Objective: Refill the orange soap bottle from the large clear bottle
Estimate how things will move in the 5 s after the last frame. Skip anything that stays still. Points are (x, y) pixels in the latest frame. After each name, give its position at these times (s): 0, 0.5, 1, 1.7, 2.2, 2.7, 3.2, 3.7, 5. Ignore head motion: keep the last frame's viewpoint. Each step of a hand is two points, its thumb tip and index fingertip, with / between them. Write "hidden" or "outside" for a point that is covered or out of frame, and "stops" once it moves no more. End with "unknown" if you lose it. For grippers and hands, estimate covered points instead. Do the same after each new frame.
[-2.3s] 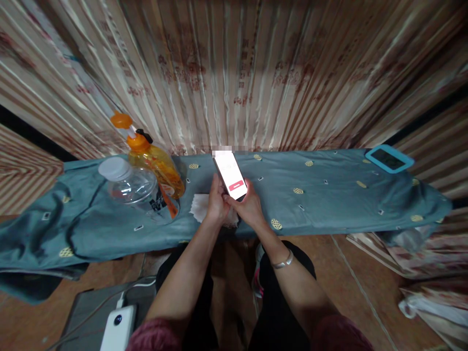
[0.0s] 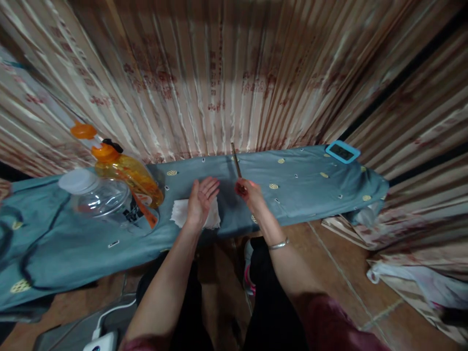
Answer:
smartphone: (238, 166) (297, 172) (320, 178) (325, 185) stops
large clear bottle: (113, 203) (113, 203) (113, 203) (113, 203) (113, 203) (125, 210) (147, 211) (144, 207) hidden
white bottle cap: (78, 181) (78, 181) (78, 181) (78, 181) (78, 181) (103, 184) (108, 199) (99, 193) (233, 198)
left hand: (196, 177)/(212, 178) (187, 176)/(204, 178) (187, 176)/(202, 179) (200, 194)/(200, 190) (141, 222)/(66, 224) (145, 206)/(107, 203) (165, 215)/(131, 207) (163, 214)/(132, 208) unknown
right hand: (237, 178)/(237, 182) (297, 180)/(305, 187) (315, 188)/(331, 190) (275, 213)/(284, 198) (255, 228)/(258, 213) (250, 224)/(253, 213) (87, 215)/(141, 190) (93, 207)/(129, 191) (228, 199)/(230, 195)

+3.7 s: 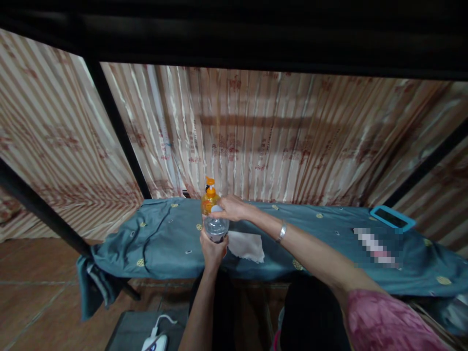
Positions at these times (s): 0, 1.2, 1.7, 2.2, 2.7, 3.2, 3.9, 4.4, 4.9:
white bottle cap: (216, 210) (277, 237) (281, 231) stops
white paper towel: (246, 246) (246, 246) (246, 246) (246, 246) (252, 242) stops
right hand: (209, 217)/(220, 213) (271, 238)/(273, 235) (277, 234)/(280, 227) (265, 241)/(268, 237) (264, 240)/(265, 237) (256, 251)/(257, 238) (245, 261)/(243, 245) (241, 273)/(239, 254) (260, 250)/(259, 239)

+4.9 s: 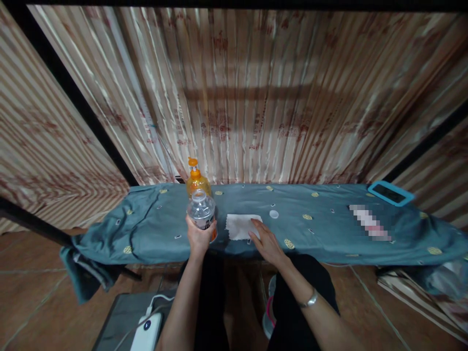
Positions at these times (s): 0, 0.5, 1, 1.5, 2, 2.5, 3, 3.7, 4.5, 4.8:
large clear bottle: (203, 214) (201, 212) (203, 213) (204, 212) (204, 206) stops
orange soap bottle: (198, 185) (198, 185) (196, 188) (216, 186) (248, 208) (248, 207) (249, 205) (248, 202) stops
orange pump with tube: (195, 172) (195, 172) (195, 172) (219, 164) (252, 180) stops
left hand: (214, 221)/(192, 211) (214, 220)/(194, 212) (215, 221)/(197, 213) (215, 221)/(197, 212) (214, 213)/(198, 207) (211, 216)/(180, 204) (256, 207)/(243, 189) (255, 205)/(242, 195) stops
right hand: (250, 232)/(250, 221) (255, 223)/(257, 213) (192, 185)/(201, 173) (211, 173)/(216, 171) (246, 190)/(249, 188) (246, 190)/(249, 186) (248, 189)/(249, 187) (248, 185)/(248, 181) (247, 183)/(251, 179) (246, 186)/(253, 177)

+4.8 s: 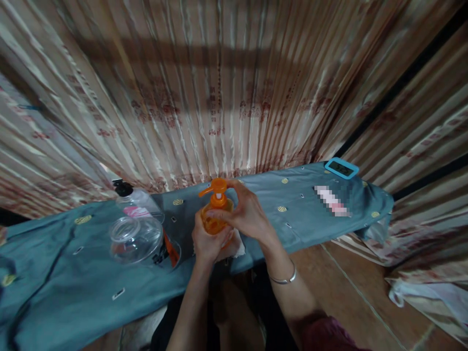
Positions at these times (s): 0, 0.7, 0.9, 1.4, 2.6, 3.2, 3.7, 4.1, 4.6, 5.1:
orange pump with tube: (219, 198) (218, 195) (218, 196) (215, 195) (230, 175) (238, 159) (246, 154) (378, 133) (317, 209) (278, 207)
right hand: (209, 208)/(218, 188) (209, 206)/(211, 194) (207, 209)/(214, 189) (211, 208)/(211, 193) (221, 191)/(230, 174) (223, 179)/(229, 154) (235, 170)/(242, 156) (377, 143)/(371, 142) (313, 212)/(313, 209) (276, 210)/(281, 209)

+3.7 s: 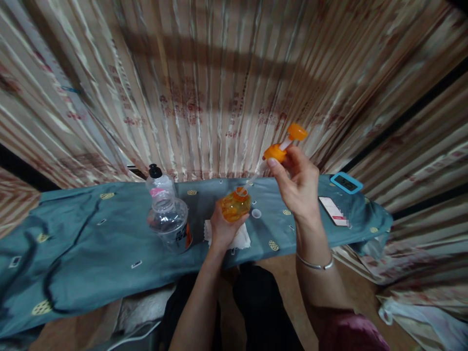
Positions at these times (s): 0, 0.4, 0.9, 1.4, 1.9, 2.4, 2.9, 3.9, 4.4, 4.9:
large clear bottle: (172, 223) (172, 223) (172, 223) (172, 223) (172, 223) (172, 223) (170, 220) (251, 270) (289, 268) (291, 247)
orange soap bottle: (235, 206) (236, 207) (236, 207) (236, 206) (236, 209) (243, 220) (243, 220) (243, 220) (243, 220) (234, 207)
orange pump with tube: (276, 153) (389, 149) (323, 214) (283, 210) (287, 213) (289, 214) (289, 214) (289, 214) (289, 214) hidden
left hand: (246, 215)/(228, 201) (245, 214)/(227, 201) (243, 213)/(226, 200) (244, 213)/(224, 197) (243, 217)/(221, 196) (195, 245)/(148, 235) (188, 225)/(153, 213) (278, 305)/(258, 268) (230, 236)/(199, 201) (243, 214)/(225, 191)
right hand: (268, 165)/(274, 154) (388, 155)/(383, 156) (320, 215)/(319, 214) (281, 213)/(286, 212) (285, 225)/(288, 215) (285, 290)/(281, 276) (251, 303)/(245, 281) (289, 281)/(256, 279) (318, 288)/(288, 274) (316, 271)/(298, 260)

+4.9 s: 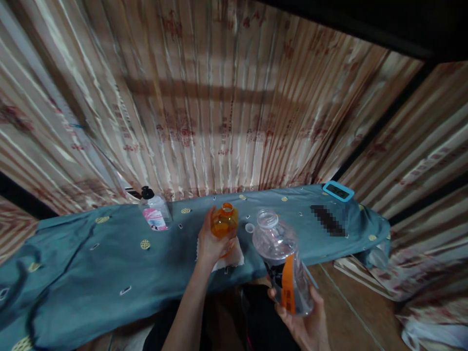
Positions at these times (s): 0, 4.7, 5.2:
left hand: (233, 229)/(215, 207) (237, 233)/(220, 215) (235, 233)/(220, 215)

